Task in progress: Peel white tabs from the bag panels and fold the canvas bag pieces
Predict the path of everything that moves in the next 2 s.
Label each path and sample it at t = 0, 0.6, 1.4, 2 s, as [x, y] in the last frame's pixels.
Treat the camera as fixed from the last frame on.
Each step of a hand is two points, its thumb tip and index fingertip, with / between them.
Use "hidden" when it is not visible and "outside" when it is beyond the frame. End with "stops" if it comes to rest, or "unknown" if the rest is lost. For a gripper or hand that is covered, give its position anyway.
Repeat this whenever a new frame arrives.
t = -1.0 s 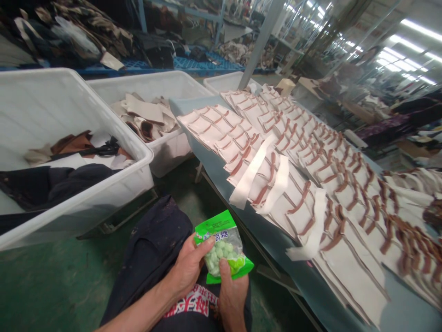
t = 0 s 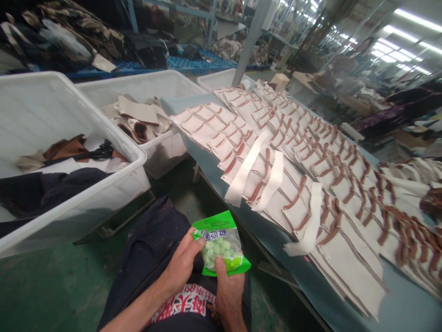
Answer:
green candy bag: [221, 244] [215, 281] [207, 280] [208, 277]
right hand: [218, 256]/[224, 244] [223, 250]/[208, 232] [214, 244]/[204, 243] [214, 242]/[201, 246]

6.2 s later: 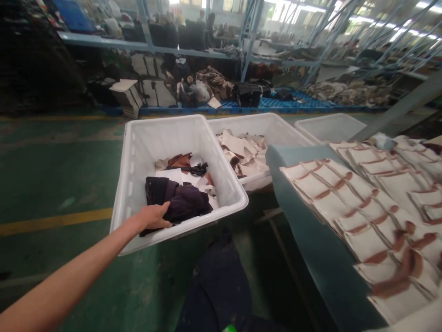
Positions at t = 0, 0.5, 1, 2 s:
green candy bag: hidden hidden [231, 326] [204, 204]
dark jacket: [178, 201] [176, 197] [171, 197] [157, 196]
left hand: [169, 223]/[169, 212] [164, 170]/[158, 179] unknown

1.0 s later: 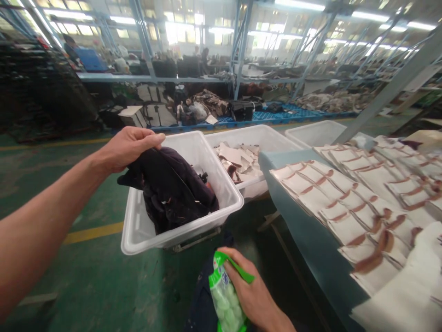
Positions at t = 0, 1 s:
green candy bag: [227, 295] [201, 200]
dark jacket: [174, 199] [162, 196]
right hand: [222, 261]/[215, 257] [196, 180]/[204, 188]

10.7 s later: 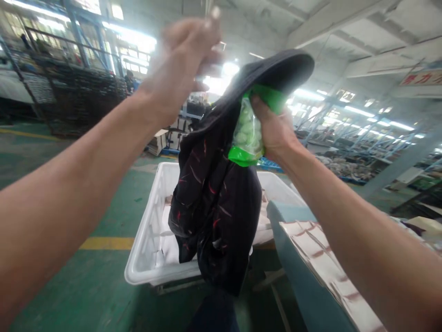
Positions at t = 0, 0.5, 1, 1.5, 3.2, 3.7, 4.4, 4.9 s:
green candy bag: [250, 126] [228, 85] [271, 88] outside [222, 279] stops
dark jacket: [220, 189] [201, 159] [224, 130] [244, 282] [222, 245] [224, 247] [208, 248] [211, 253]
left hand: [221, 53]/[223, 66] [182, 196]/[181, 198] [192, 165]/[186, 176] [195, 269]/[202, 251] [185, 256]/[184, 255] [199, 237]/[197, 252] [186, 234]/[181, 247] [158, 283]/[142, 289]
right hand: [247, 89]/[242, 103] [244, 42]/[234, 38] [261, 128]/[260, 127] outside/[300, 318] [210, 255]/[208, 258] [211, 253]/[208, 255] [211, 255]/[208, 258] [211, 255]/[210, 261]

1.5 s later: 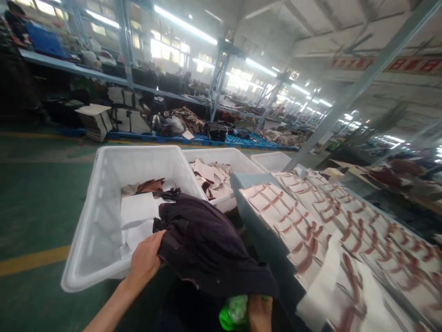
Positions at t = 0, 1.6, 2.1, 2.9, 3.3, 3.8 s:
green candy bag: [235, 311] [186, 253] stops
dark jacket: [207, 249] [186, 224] [189, 225] [171, 231] stops
left hand: [158, 254]/[166, 235] [145, 246]/[145, 244] [163, 222]/[163, 238] [140, 224]/[139, 238] [111, 282]/[94, 295] [141, 258]/[140, 250]
right hand: [251, 276]/[252, 260] [172, 237]/[173, 240] [173, 234]/[172, 237] [174, 236]/[172, 240] stops

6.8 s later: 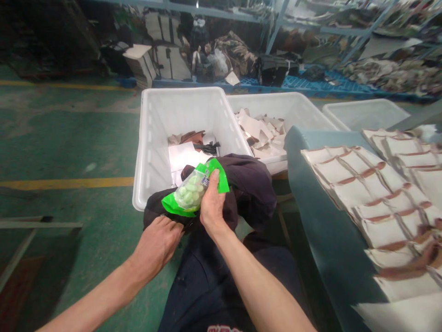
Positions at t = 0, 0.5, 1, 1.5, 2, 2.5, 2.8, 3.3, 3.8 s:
green candy bag: [193, 190] [182, 208] [180, 214] [176, 220] [176, 221] [177, 220] [180, 216] [182, 210] [182, 210]
dark jacket: [221, 192] [213, 191] [212, 190] [212, 192] [212, 196] [210, 193] [207, 194] [210, 195] [210, 195]
left hand: [178, 232]/[179, 238] [178, 229]/[173, 235] [164, 232]/[167, 238] [167, 232]/[168, 238] [171, 232]/[173, 236] [171, 233]/[171, 239] [169, 225]/[170, 229] [172, 218]/[170, 224] [172, 218]/[173, 224]
right hand: [218, 171]/[207, 168] [191, 194]/[192, 205] [186, 205]/[189, 209] [195, 222]/[187, 220] [186, 224]/[187, 228] [184, 226]/[186, 220] [232, 188]/[241, 173] [247, 201]/[270, 183] [252, 195]/[261, 185]

